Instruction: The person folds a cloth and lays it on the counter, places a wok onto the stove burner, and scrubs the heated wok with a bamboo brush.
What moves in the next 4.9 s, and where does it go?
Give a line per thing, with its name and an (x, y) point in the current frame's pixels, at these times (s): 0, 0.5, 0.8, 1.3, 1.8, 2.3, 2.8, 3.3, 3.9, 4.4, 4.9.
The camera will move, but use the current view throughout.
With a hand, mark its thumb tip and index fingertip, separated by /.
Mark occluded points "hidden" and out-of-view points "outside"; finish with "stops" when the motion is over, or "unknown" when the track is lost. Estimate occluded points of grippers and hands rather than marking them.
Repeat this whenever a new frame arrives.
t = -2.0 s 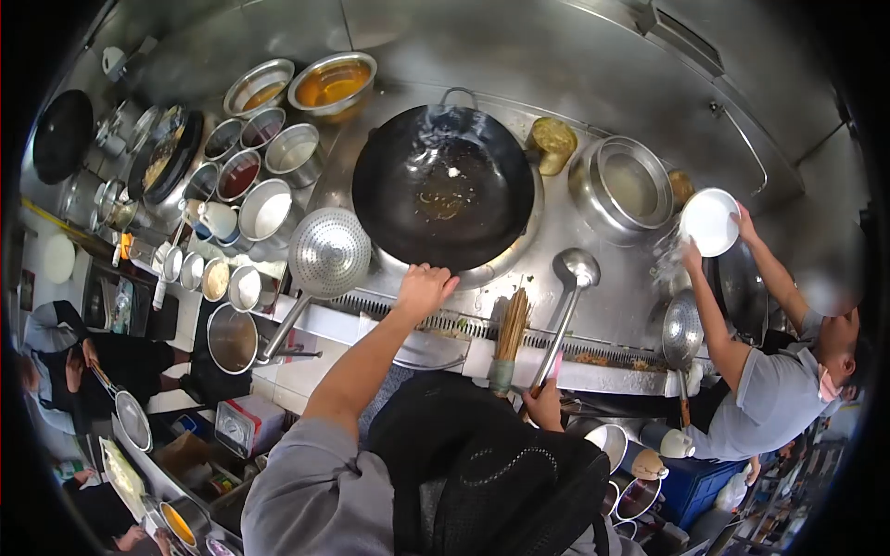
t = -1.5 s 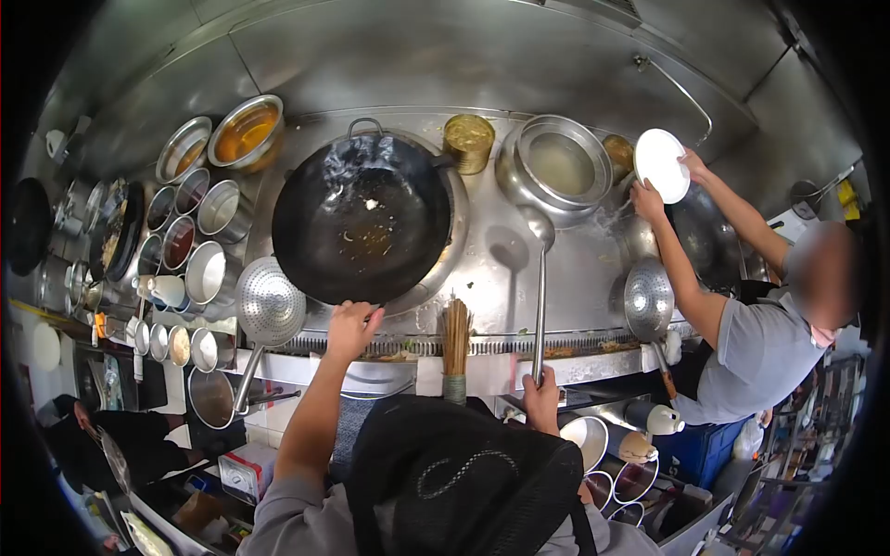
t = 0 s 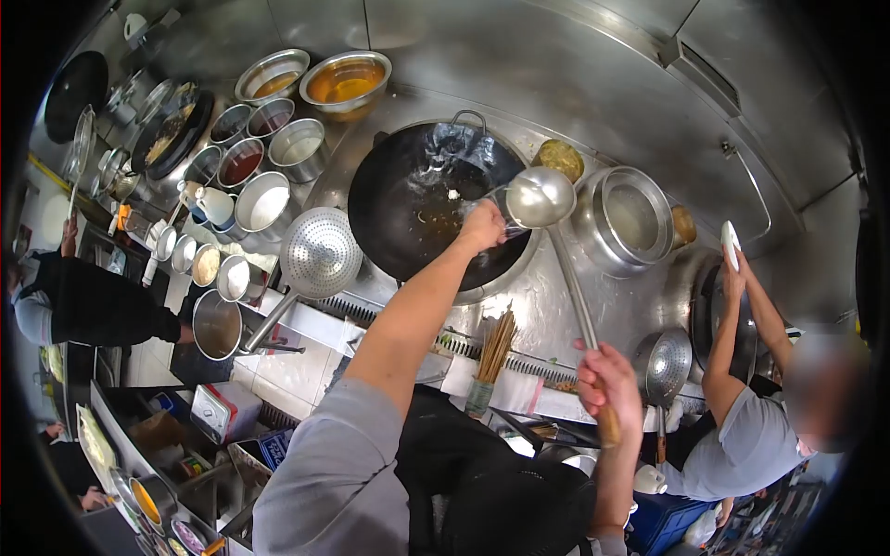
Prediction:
long steel ladle: (569, 278) (568, 315) (557, 327) stops
bamboo wok brush: (491, 361) (491, 361) (491, 361) (501, 372) (515, 372) (465, 236) (480, 181) (417, 253) (382, 215) (412, 179) (477, 180)
left hand: (502, 220)/(501, 219) (341, 243)/(351, 233) (335, 279)/(343, 274) (350, 322)/(357, 320) (419, 306)/(427, 302) (433, 296)/(420, 297) stops
right hand: (595, 350)/(578, 346) (546, 384)/(562, 372) (535, 391)/(554, 380) (493, 375)/(498, 372) (503, 405)/(528, 388) (476, 248)/(485, 230) (479, 202)/(493, 184) (434, 271)/(434, 245) (392, 239)/(402, 216) (411, 207)/(426, 192) (477, 203)/(490, 187)

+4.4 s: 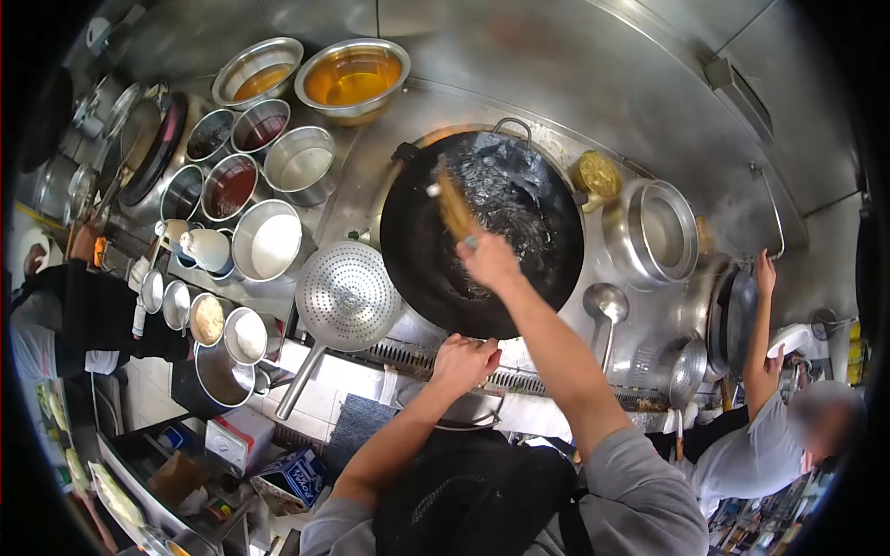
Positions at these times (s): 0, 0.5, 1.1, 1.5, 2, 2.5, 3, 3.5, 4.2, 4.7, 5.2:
black wok: (481, 235) (482, 235) (482, 234) (484, 234) (485, 233) (486, 230) (491, 218) (535, 131) (544, 70) (512, 186) (483, 245)
bamboo wok brush: (456, 208) (529, 209) (551, 292) (594, 367) (562, 405) (564, 406) (579, 392) (617, 366) (629, 383) (630, 373) (602, 401)
left hand: (496, 354)/(485, 357) (495, 352)/(484, 355) (496, 353)/(484, 356) (500, 350)/(486, 356) (499, 352)/(485, 355) (501, 351)/(485, 354) (515, 340)/(495, 346) (668, 108)/(627, 90) (668, 2)/outside (562, 274)/(535, 281) (502, 369)/(481, 370)
right hand: (461, 247)/(475, 226) (535, 241)/(547, 220) (570, 321)/(571, 291) (571, 407)/(603, 390) (545, 441)/(574, 427) (545, 438)/(573, 424) (567, 428)/(588, 411) (605, 409)/(623, 390) (616, 427)/(631, 411) (619, 416)/(636, 397) (588, 449)/(611, 426)

